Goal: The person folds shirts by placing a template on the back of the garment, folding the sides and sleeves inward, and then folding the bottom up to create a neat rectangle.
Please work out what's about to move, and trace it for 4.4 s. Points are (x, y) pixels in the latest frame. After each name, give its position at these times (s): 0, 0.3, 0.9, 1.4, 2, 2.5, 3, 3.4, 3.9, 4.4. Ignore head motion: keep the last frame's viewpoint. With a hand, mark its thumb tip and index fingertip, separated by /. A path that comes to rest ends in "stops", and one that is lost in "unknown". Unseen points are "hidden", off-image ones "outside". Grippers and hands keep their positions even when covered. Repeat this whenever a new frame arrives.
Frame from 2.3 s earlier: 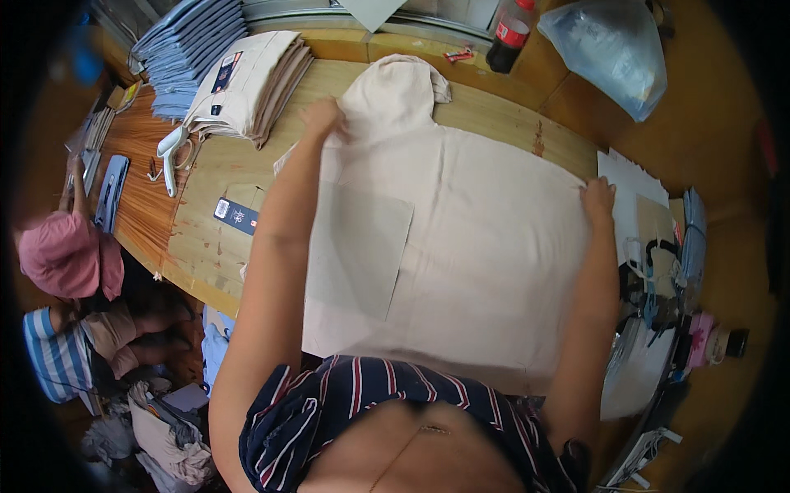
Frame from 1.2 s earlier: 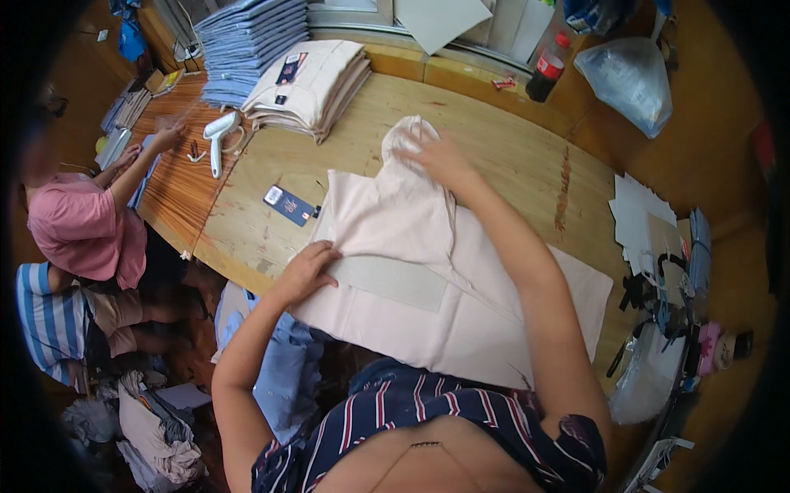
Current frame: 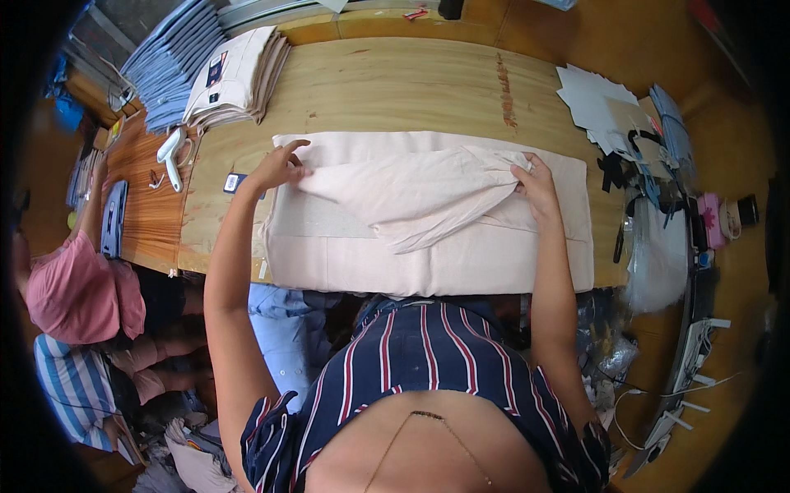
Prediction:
pale pink shirt: (426, 216) (439, 215) (432, 227) (448, 214) (448, 193) (439, 204) (411, 200) (409, 197) (433, 199) (455, 199)
left hand: (308, 175)/(307, 145) (321, 154)/(310, 137) (342, 308)/(338, 290) (269, 203)/(268, 185) (326, 122)/(303, 101) (419, 218)/(414, 188) (315, 238)/(308, 228) (308, 235)/(301, 213) (303, 237)/(297, 213) (363, 211)/(359, 181)
right hand: (513, 164)/(516, 149) (535, 170)/(542, 165) (553, 306)/(555, 298) (620, 247)/(621, 231) (586, 190)/(597, 179) (580, 181)/(583, 167) (391, 64)/(389, 63) (380, 50)/(380, 51) (549, 181)/(551, 181) (586, 210)/(598, 199)

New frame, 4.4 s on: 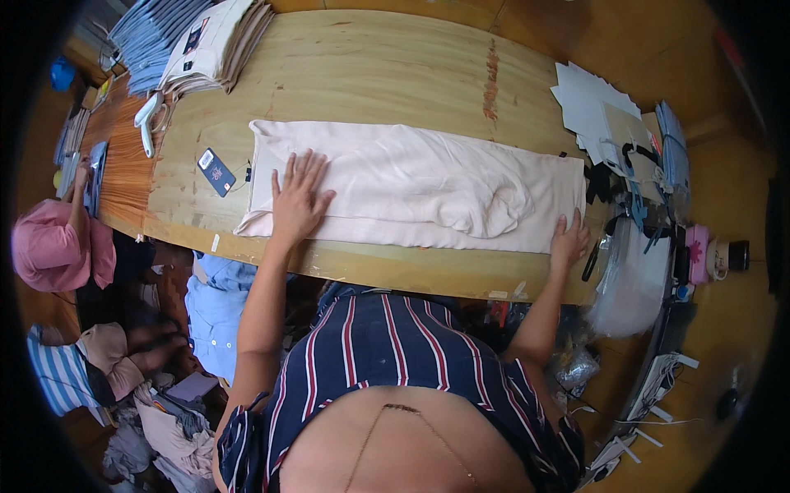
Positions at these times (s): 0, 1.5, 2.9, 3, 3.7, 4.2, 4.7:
pale pink shirt: (417, 187) (335, 186) (340, 192) (340, 192) (340, 192) (334, 190) (340, 201)
left hand: (315, 193)/(313, 162) (392, 156)/(403, 133) (357, 290)/(357, 286) (352, 280)/(350, 277) (362, 289)/(356, 291) (419, 267)/(430, 232) (388, 242)/(385, 219)
right hand: (562, 217)/(577, 208) (461, 249)/(454, 229) (440, 272)/(442, 267) (441, 279)/(443, 274) (472, 229)/(471, 210) (449, 174)/(422, 152) (483, 170)/(479, 151)

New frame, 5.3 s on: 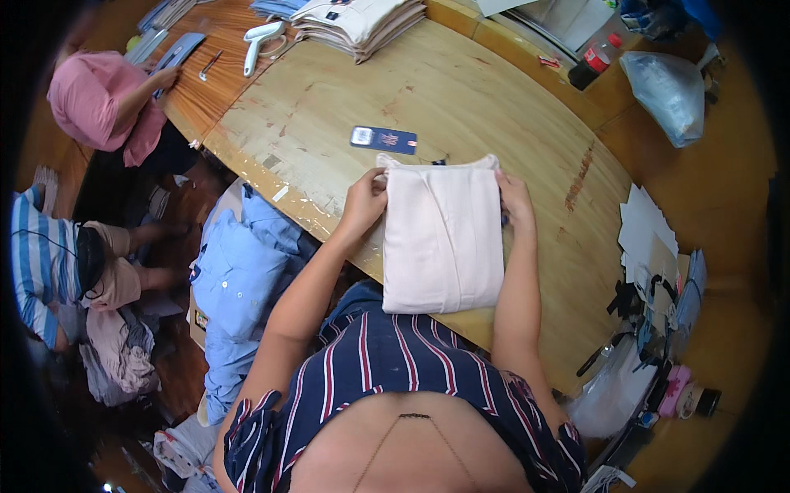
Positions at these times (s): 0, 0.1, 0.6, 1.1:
pale pink shirt: (442, 237) (449, 240) (460, 223) (454, 198)
left hand: (386, 187)/(382, 172) (404, 174)/(401, 164) (455, 179)/(465, 170) (531, 237)/(536, 220)
right hand: (489, 173)/(485, 177) (506, 181)/(499, 188) (547, 221)/(547, 220) (509, 281)/(514, 275)

